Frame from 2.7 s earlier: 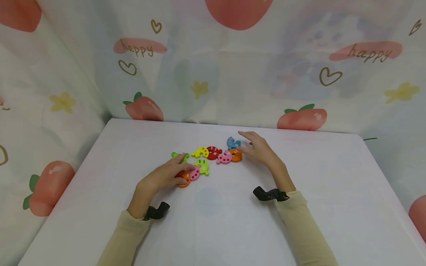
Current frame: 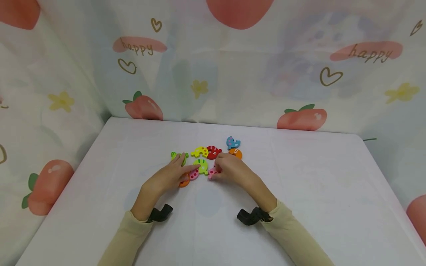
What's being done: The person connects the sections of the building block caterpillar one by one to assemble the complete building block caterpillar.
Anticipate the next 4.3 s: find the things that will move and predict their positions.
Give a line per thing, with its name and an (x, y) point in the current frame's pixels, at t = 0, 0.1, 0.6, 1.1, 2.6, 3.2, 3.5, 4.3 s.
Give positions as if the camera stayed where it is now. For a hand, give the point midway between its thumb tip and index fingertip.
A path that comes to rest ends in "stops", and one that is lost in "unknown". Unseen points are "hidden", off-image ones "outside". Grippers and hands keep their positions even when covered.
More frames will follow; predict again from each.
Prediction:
pink spotted caterpillar block: (214, 173) (212, 174) (207, 175) (205, 177) (207, 176) (207, 176) (207, 176) (218, 170)
right hand: (221, 177) (219, 178) (213, 178) (212, 177) (218, 174) (214, 177) (213, 177) (223, 171)

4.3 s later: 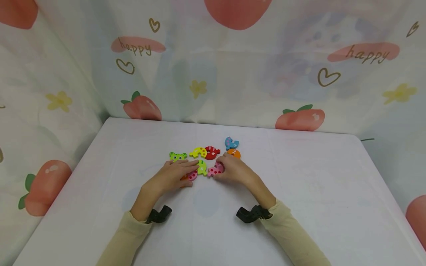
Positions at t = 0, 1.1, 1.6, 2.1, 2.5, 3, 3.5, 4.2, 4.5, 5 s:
blue caterpillar block: (231, 143) (230, 143) (230, 143) (232, 139) (233, 140) (223, 150) (206, 179) (204, 176) stops
right hand: (222, 171) (237, 147) (235, 142) (237, 140) (236, 140) (226, 152) (211, 184) stops

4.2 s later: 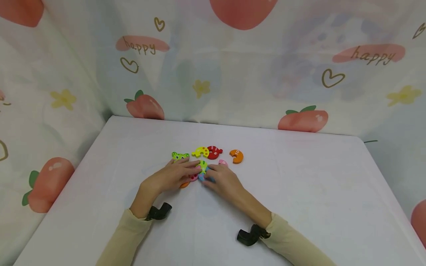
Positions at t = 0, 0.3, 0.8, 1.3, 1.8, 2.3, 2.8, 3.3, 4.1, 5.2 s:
pink spotted caterpillar block: (223, 163) (223, 163) (223, 163) (229, 156) (228, 156) (230, 160) stops
yellow spotted caterpillar block: (201, 151) (201, 151) (201, 151) (201, 151) (201, 151) (201, 151) (201, 151) (200, 152) (202, 149) (219, 180)
right hand: (211, 181) (212, 181) (213, 182) (222, 174) (223, 173) (235, 161) (229, 158) (209, 155) (208, 152) (222, 184)

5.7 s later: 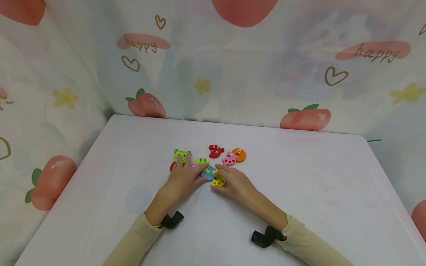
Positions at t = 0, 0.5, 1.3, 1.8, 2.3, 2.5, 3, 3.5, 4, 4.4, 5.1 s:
right hand: (221, 183) (220, 184) (222, 188) (221, 187) (223, 186) (225, 185) (226, 184) (226, 184) (229, 174) (222, 153) (217, 153)

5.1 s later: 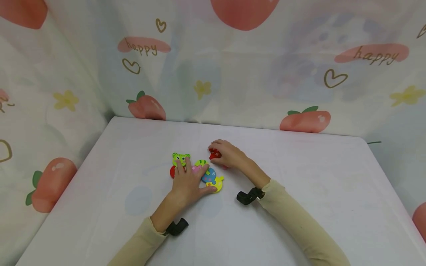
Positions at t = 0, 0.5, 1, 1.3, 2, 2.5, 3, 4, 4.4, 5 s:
red striped caterpillar block: (215, 154) (215, 153) (227, 176) (234, 181) (227, 179) stops
right hand: (217, 155) (217, 154) (229, 177) (237, 182) (231, 180) (228, 180) (229, 182) (241, 167) (242, 167) (245, 168)

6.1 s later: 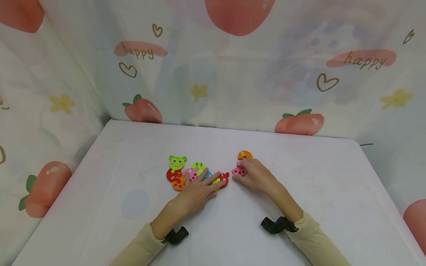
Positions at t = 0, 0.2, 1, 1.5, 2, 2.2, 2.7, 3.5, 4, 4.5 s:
pink spotted caterpillar block: (239, 170) (239, 171) (239, 169) (233, 171) (230, 172) (229, 171) (228, 172) (228, 171) (234, 166) (240, 162)
blue caterpillar block: (208, 176) (208, 176) (207, 176) (206, 174) (206, 172) (206, 172) (206, 172) (206, 172) (212, 167) (218, 161)
yellow spotted caterpillar block: (215, 185) (215, 185) (214, 187) (213, 185) (212, 182) (212, 182) (212, 182) (212, 182) (219, 176) (225, 169)
red striped caterpillar block: (223, 180) (223, 180) (223, 180) (222, 178) (221, 177) (221, 176) (221, 176) (221, 176) (227, 171) (233, 166)
orange caterpillar tail block: (245, 157) (245, 157) (245, 157) (245, 157) (245, 157) (245, 157) (245, 157) (245, 156) (246, 157) (254, 163)
block caterpillar front section with green head: (185, 174) (185, 174) (185, 174) (184, 171) (184, 168) (185, 168) (185, 168) (185, 168) (191, 163) (198, 158)
left hand: (229, 188) (228, 188) (223, 184) stops
right hand: (243, 173) (242, 173) (243, 172) (237, 171) (235, 173) (234, 172) (233, 173) (247, 159) (250, 166) (259, 166)

